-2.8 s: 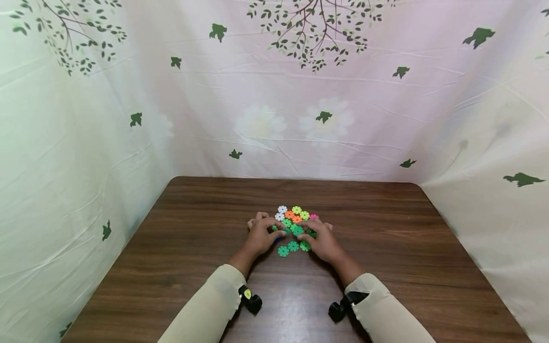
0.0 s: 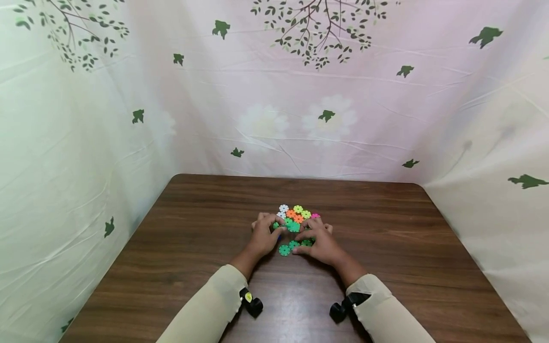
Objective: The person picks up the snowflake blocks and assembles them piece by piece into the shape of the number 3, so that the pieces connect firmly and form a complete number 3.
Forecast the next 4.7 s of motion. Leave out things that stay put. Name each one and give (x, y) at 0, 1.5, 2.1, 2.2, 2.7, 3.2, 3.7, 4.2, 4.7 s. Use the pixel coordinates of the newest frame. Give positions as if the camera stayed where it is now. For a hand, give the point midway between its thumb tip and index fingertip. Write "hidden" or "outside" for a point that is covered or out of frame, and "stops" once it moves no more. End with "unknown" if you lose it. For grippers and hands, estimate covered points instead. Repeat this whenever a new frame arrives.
dark green snowflake block: (294, 246) (299, 231) stops
right hand: (297, 249) (303, 238) (306, 233) (305, 233) (305, 237) (306, 236) (305, 234) stops

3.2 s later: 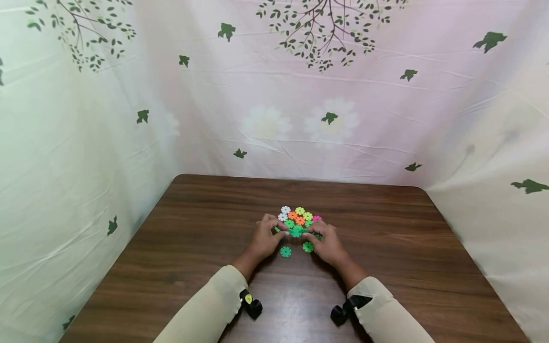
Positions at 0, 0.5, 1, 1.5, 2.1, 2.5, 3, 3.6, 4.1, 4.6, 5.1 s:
dark green snowflake block: (289, 231) (288, 228) (288, 229) (287, 230) (284, 231) (282, 229) (277, 227) (272, 225) (272, 226) hidden hidden
dark green snowflake block: (296, 232) (295, 230) (296, 229) (294, 230) (292, 230) (289, 228) (282, 224) (277, 222) (277, 223) (274, 227) (275, 228)
dark green snowflake block: (304, 231) (303, 229) (304, 229) (302, 228) (300, 229) (296, 228) (289, 222) (283, 219) (283, 219) (282, 222) (284, 224)
dark green snowflake block: (286, 252) (286, 252) (286, 252) (286, 252) (286, 252) (286, 252) (286, 252) (285, 252) (290, 250) (293, 237) (296, 231)
left hand: (292, 234) (292, 231) (294, 233) (296, 234) (298, 232) (296, 228) (292, 224) (286, 220) (287, 221) (288, 223) (289, 226)
right hand: (308, 238) (307, 236) (308, 235) (306, 233) (304, 234) (303, 239) (293, 252) (291, 256) (295, 255) (295, 239) (299, 234)

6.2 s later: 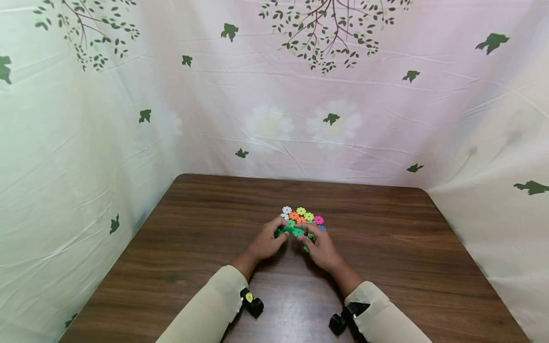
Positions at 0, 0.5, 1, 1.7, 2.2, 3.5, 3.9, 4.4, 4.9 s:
left hand: (293, 234) (294, 236) (293, 239) (292, 227) (291, 221) (295, 225) (295, 226) stops
right hand: (300, 234) (299, 235) (298, 237) (305, 229) (311, 230) (313, 235) (312, 235) (309, 233) (307, 235)

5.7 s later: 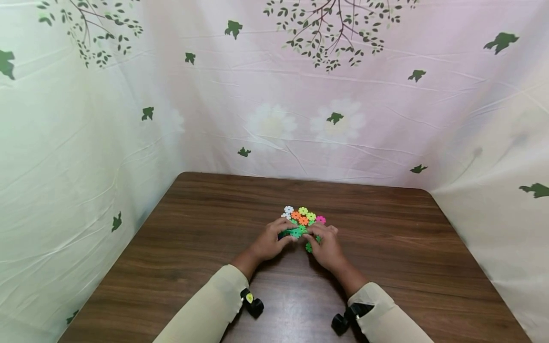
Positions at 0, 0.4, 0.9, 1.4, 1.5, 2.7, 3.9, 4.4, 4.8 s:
dark green snowflake block: (295, 232) (294, 230) (289, 224) (286, 224) (286, 223) (286, 223) (290, 232) hidden hidden
light green snowflake block: (302, 231) (302, 229) (296, 223) (294, 222) (294, 222) (294, 220) (299, 229) stops
light green snowflake block: (310, 248) (310, 248) (310, 248) (311, 246) (311, 245) (308, 237) (310, 233) stops
left hand: (302, 235) (301, 232) (296, 225) (295, 222) (295, 222) (296, 220) (304, 232) stops

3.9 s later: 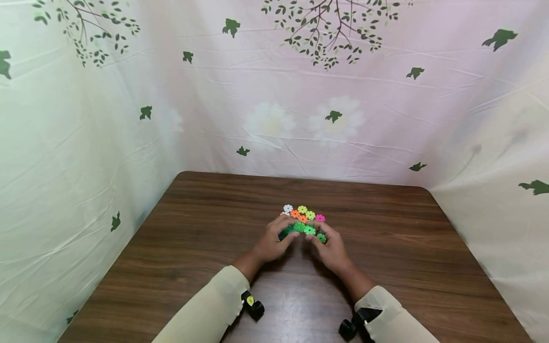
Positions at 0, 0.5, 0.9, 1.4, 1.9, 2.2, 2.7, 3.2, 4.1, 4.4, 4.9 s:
dark green snowflake block: (290, 230) hidden hidden hidden (282, 227) (277, 224) (268, 223) (268, 228) (274, 233) stops
light green snowflake block: (299, 227) (301, 228) (303, 228) (300, 227) (290, 222) (283, 219) (274, 216) (275, 222) (280, 228) stops
light green snowflake block: (310, 231) (310, 230) (312, 229) (309, 229) (298, 221) (292, 219) (283, 214) (283, 220) (289, 227) (290, 229) (292, 231)
light green snowflake block: (321, 237) (321, 237) (321, 237) (321, 237) (321, 237) (321, 237) (320, 239) (319, 238) (308, 230) (304, 229) (302, 230)
left hand: (304, 230) (306, 230) (308, 230) (306, 230) (298, 222) (291, 219) (287, 216) (287, 223) (293, 230) (295, 233) (296, 234)
right hand: (311, 232) (311, 232) (312, 230) (311, 230) (318, 234) (320, 237) (323, 241) (325, 241) (312, 236) stops

